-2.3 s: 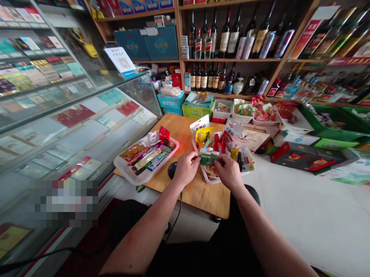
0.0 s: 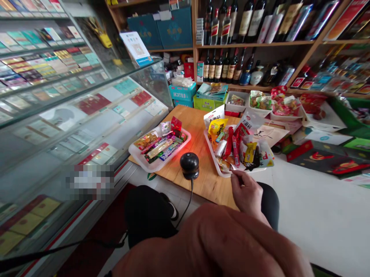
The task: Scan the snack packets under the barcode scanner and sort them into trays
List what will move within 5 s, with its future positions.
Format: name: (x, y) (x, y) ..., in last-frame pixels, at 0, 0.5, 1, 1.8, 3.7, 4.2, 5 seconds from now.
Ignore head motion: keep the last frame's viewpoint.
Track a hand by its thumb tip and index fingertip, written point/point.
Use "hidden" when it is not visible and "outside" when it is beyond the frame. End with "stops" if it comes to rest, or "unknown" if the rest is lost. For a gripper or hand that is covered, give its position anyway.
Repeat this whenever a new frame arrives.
long beige snack packet: (159, 149) (159, 149) (159, 149) (157, 141) (178, 144) (179, 144) (191, 147)
right hand: (235, 176)/(232, 173) (193, 153)/(192, 153) (168, 142)/(167, 143) (167, 138)/(169, 138) (190, 147)/(192, 147) (190, 145)/(193, 147) (208, 149)/(208, 150)

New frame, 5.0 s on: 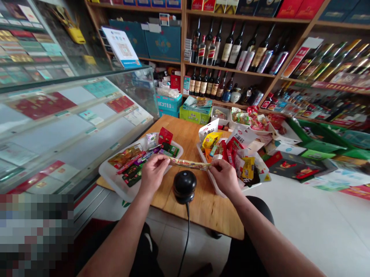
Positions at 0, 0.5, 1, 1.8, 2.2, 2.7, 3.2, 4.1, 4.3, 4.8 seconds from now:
long beige snack packet: (190, 164) (219, 173) (238, 164) stops
green and white snack packet: hidden hidden hidden hidden hidden (156, 147) (152, 141) (188, 161) (186, 160) (182, 155)
left hand: (169, 160)/(169, 159) (213, 157)/(213, 156) (243, 149)/(243, 145) (246, 181)/(245, 172) (190, 169)/(190, 165) (155, 158)/(158, 153) (150, 148)/(151, 146) (184, 171)/(182, 167) (181, 168)/(180, 168) (176, 160)/(178, 161)
right hand: (211, 167)/(211, 168) (244, 185)/(243, 186) (259, 187)/(256, 187) (254, 184)/(251, 184) (228, 176)/(225, 177) (213, 176)/(210, 178) (204, 173)/(201, 176) (197, 164)/(195, 168) (195, 161)/(195, 169) (191, 157)/(190, 163)

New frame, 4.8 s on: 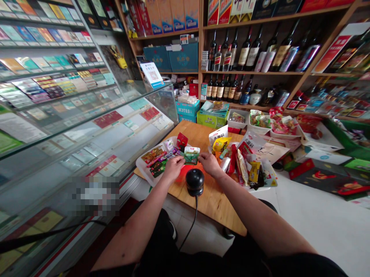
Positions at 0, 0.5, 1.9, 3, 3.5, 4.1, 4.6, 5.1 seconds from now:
green and white snack packet: (191, 155) (191, 157) (194, 156) (234, 182) (227, 182) (226, 184) (228, 179) (228, 179)
left hand: (186, 159)/(188, 160) (185, 162)/(187, 162) (187, 159)/(188, 159) (228, 178)/(230, 177) (225, 179)/(230, 178) (225, 187)/(228, 177) (217, 234)/(221, 230) (210, 251)/(210, 258)
right hand: (198, 157)/(198, 162) (198, 161)/(196, 164) (199, 158)/(199, 163) (243, 191)/(244, 198) (233, 191)/(234, 194) (231, 192)/(232, 193) (230, 209)/(231, 196) (228, 216)/(225, 212)

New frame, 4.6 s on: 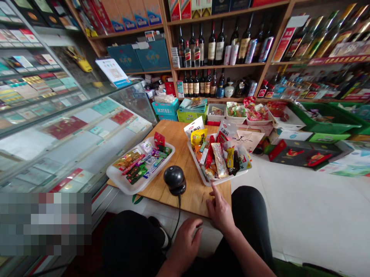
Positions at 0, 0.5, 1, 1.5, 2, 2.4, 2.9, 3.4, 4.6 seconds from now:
golden-brown snack packet: (127, 161) (127, 161) (127, 161) (127, 161) (127, 161) (128, 160) (130, 160) (129, 152) (167, 149)
white plastic tray: (219, 162) (219, 162) (219, 162) (217, 157) (215, 153) (209, 153) (205, 151) stops
left hand: (199, 228)/(203, 223) (193, 248)/(195, 255) (197, 260)/(199, 267) (198, 254)/(202, 256) (164, 179)/(169, 177) (118, 154)/(120, 152) (112, 164)/(116, 162) (107, 159)/(101, 154) (148, 157)/(151, 159)
right hand: (211, 200)/(211, 186) (209, 207)/(207, 203) (210, 184)/(210, 188) unknown

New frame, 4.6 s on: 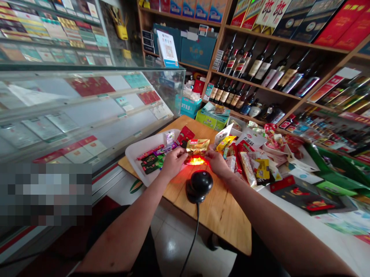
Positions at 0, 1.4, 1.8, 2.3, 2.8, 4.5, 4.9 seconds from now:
golden-brown snack packet: (197, 149) (209, 152) (224, 145) (220, 150) (220, 149) (226, 153) (226, 153)
purple candy stick: (158, 152) (158, 152) (158, 152) (158, 152) (158, 152) (152, 148) (155, 149)
left hand: (188, 154)/(188, 156) (200, 153)/(201, 149) (205, 154)/(205, 151) (204, 155)/(204, 151) (196, 154)/(197, 151) (153, 147)/(150, 144) (156, 151)/(157, 147)
right hand: (204, 158)/(206, 161) (216, 155)/(214, 151) (231, 149)/(230, 154) (222, 155)/(225, 158) (214, 150)/(217, 145) (160, 149)/(158, 147) (163, 150)/(160, 148)

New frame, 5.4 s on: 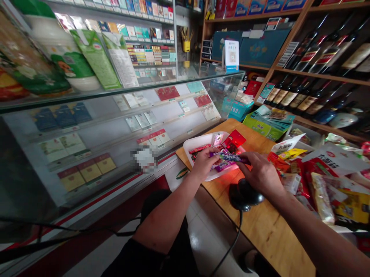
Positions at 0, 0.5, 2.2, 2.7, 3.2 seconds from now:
purple candy stick: (228, 157) (247, 162) (264, 174) (263, 175) (265, 173)
left hand: (222, 156)/(219, 152) (235, 161)/(236, 153) (248, 168)/(250, 169) (246, 168)/(250, 170) (250, 166)/(252, 166)
right hand: (240, 163)/(239, 157) (264, 173)/(261, 164) (285, 179)/(283, 181) (282, 180)/(281, 182) (287, 181)/(284, 182)

